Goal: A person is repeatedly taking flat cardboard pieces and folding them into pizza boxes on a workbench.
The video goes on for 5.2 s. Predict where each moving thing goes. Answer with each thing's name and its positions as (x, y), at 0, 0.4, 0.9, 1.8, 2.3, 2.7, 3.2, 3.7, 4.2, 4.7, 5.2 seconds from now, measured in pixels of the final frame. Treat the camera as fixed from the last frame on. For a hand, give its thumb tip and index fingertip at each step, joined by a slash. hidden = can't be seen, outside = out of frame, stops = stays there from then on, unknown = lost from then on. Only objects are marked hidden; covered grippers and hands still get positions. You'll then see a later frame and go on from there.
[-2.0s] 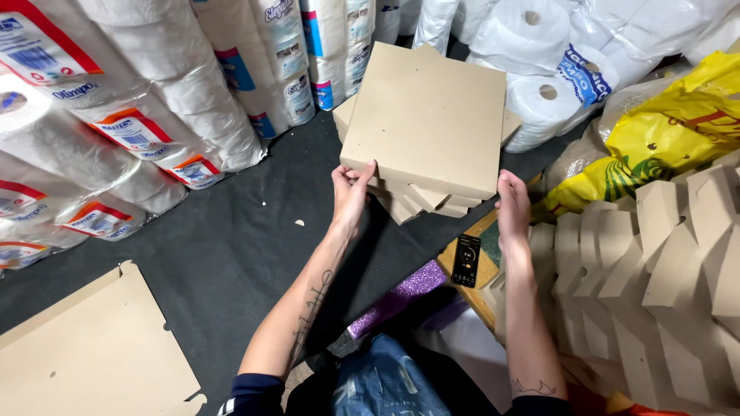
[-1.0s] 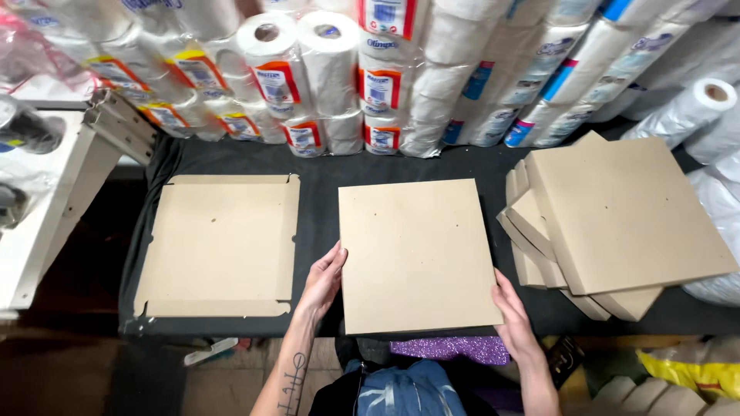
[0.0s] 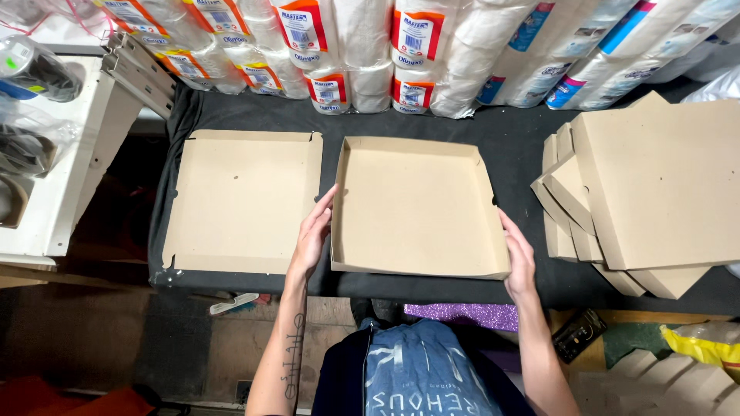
brown cardboard pizza box tray: (416, 208) (406, 206) (405, 206) (415, 208) (410, 193) (415, 194) (422, 199) (422, 192) (413, 193) (412, 193) (428, 202)
left hand: (327, 209)/(336, 185) (354, 222)/(343, 196) (450, 277)/(438, 279) (360, 300)/(374, 273) (415, 273)/(402, 269) (442, 269)/(432, 271) (413, 289)/(415, 268) (399, 277)/(384, 258) (443, 268)/(435, 270) (441, 268)/(434, 270) (377, 289)/(390, 260)
right hand: (505, 234)/(501, 212) (467, 260)/(476, 232) (465, 284)/(462, 278) (498, 266)/(497, 264) (437, 283)/(441, 272) (450, 277)/(449, 275) (484, 276)/(484, 273) (472, 263)/(473, 256) (457, 274)/(460, 272) (449, 273)/(450, 272) (507, 272)/(507, 268)

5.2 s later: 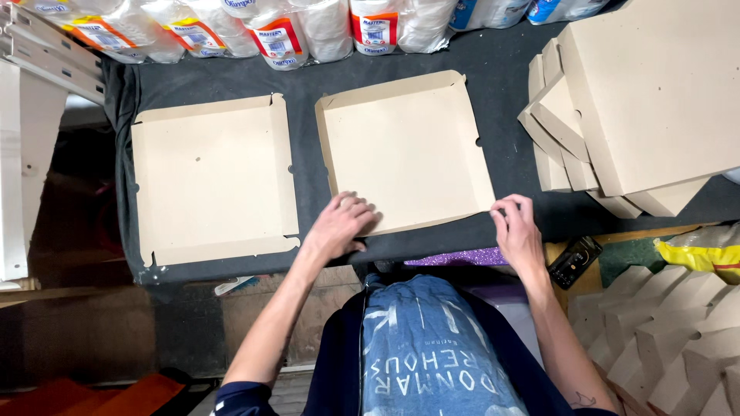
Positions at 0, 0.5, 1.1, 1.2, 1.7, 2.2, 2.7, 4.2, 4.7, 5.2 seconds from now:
brown cardboard pizza box tray: (404, 154) (396, 136) (395, 137) (395, 138) (395, 152) (390, 154) (401, 259) (157, 196) stops
left hand: (364, 252)/(373, 221) (395, 232)/(383, 217) (421, 224)/(411, 227) (421, 225)/(410, 226) (409, 251)/(411, 223) (375, 224)/(382, 219) (317, 250)/(312, 257) (149, 230)/(132, 221) (148, 227)/(139, 216) (170, 193)/(153, 180)
right hand: (495, 214)/(494, 210) (417, 244)/(417, 235) (430, 231)/(431, 231) (430, 230)/(430, 230) (469, 239)/(465, 233) (480, 205)/(491, 181) (488, 201)/(467, 166) (263, 229)/(284, 178) (260, 230)/(287, 181) (257, 234)/(284, 185)

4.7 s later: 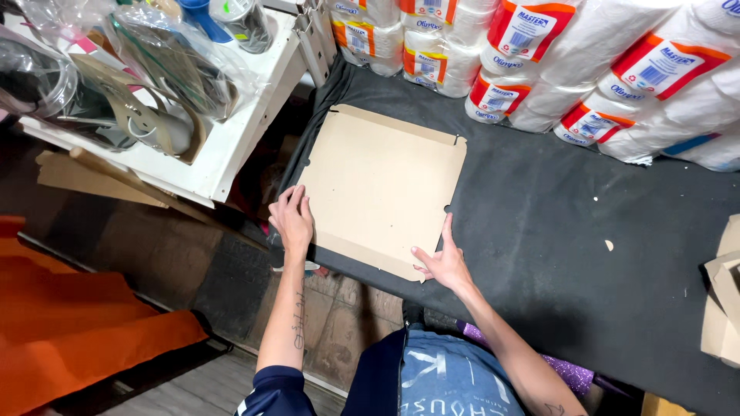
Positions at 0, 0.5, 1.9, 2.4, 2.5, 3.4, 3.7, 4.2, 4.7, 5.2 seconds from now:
brown cardboard pizza box tray: outside outside outside outside outside outside outside (612, 319) (558, 288) (590, 260)
left hand: (306, 199)/(303, 187) (339, 180)/(329, 163) (341, 179)/(323, 162) (342, 176)/(325, 162) (351, 179)/(329, 163) outside outside/(732, 324) (527, 299)/(524, 277) (506, 251)/(497, 261) (502, 242)/(519, 213)
right hand: (412, 251)/(449, 218) (411, 254)/(447, 220) (426, 231)/(443, 212) (435, 232)/(445, 216) (446, 244)/(456, 218) outside/(628, 413) outside/(655, 414) outside/(714, 373) (646, 320)/(635, 316) (670, 329)/(714, 300)

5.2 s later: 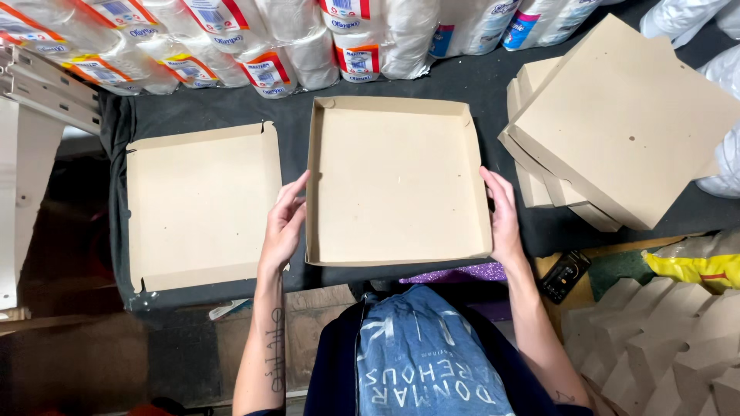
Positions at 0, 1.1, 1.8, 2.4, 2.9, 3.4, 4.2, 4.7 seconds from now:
brown cardboard pizza box tray: (397, 181) (378, 184) (388, 186) (385, 170) (387, 170) (401, 169) (383, 172) (382, 173)
left hand: (305, 205)/(305, 173) (415, 249)/(404, 253) (322, 277)/(337, 255) (416, 248)/(409, 248) (418, 244)/(410, 246) (350, 260)/(356, 231) (417, 245)/(405, 249) (413, 250)/(402, 251)
right hand: (472, 208)/(488, 169) (432, 256)/(430, 254) (486, 222)/(480, 220) (427, 252)/(426, 245) (426, 251)/(424, 249) (475, 235)/(475, 233) (427, 254)/(425, 252) (440, 256)/(442, 255)

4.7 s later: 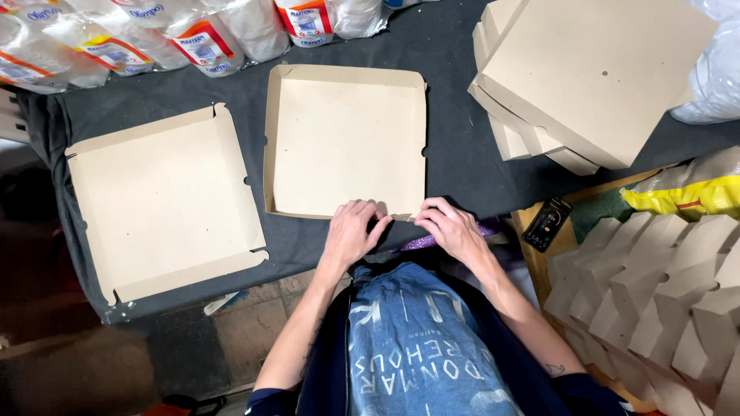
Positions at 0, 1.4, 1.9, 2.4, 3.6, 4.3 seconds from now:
brown cardboard pizza box tray: (346, 142) (335, 143) (343, 148) (341, 151) (133, 188) (131, 216)
left hand: (390, 219)/(379, 222) (389, 214)/(381, 218) (384, 241)/(383, 212) (345, 227)/(356, 215) (85, 277)/(62, 274) (95, 261)/(78, 253)
right hand: (419, 222)/(421, 220) (397, 221)/(397, 217) (433, 213)/(433, 209) (446, 179)/(438, 165) (254, 177)/(264, 148) (221, 223)/(234, 173)

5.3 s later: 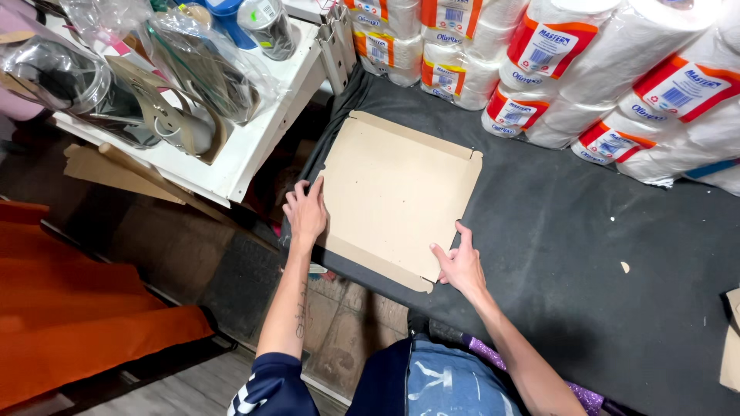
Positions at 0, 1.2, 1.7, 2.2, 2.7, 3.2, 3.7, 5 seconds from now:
brown cardboard pizza box tray: outside outside outside outside (635, 324) (541, 296) (595, 276) (551, 269)
left hand: (320, 197)/(320, 181) (355, 179)/(334, 164) (657, 384)/(666, 365) outside/(732, 352) (609, 296)/(599, 285) (503, 273)/(486, 272) (501, 257)/(514, 252) (615, 373)/(587, 368)
right hand: (434, 248)/(457, 227) (481, 253)/(492, 230) outside outside outside (630, 374)/(642, 339) (692, 355)/(701, 335) (622, 387)/(619, 383)

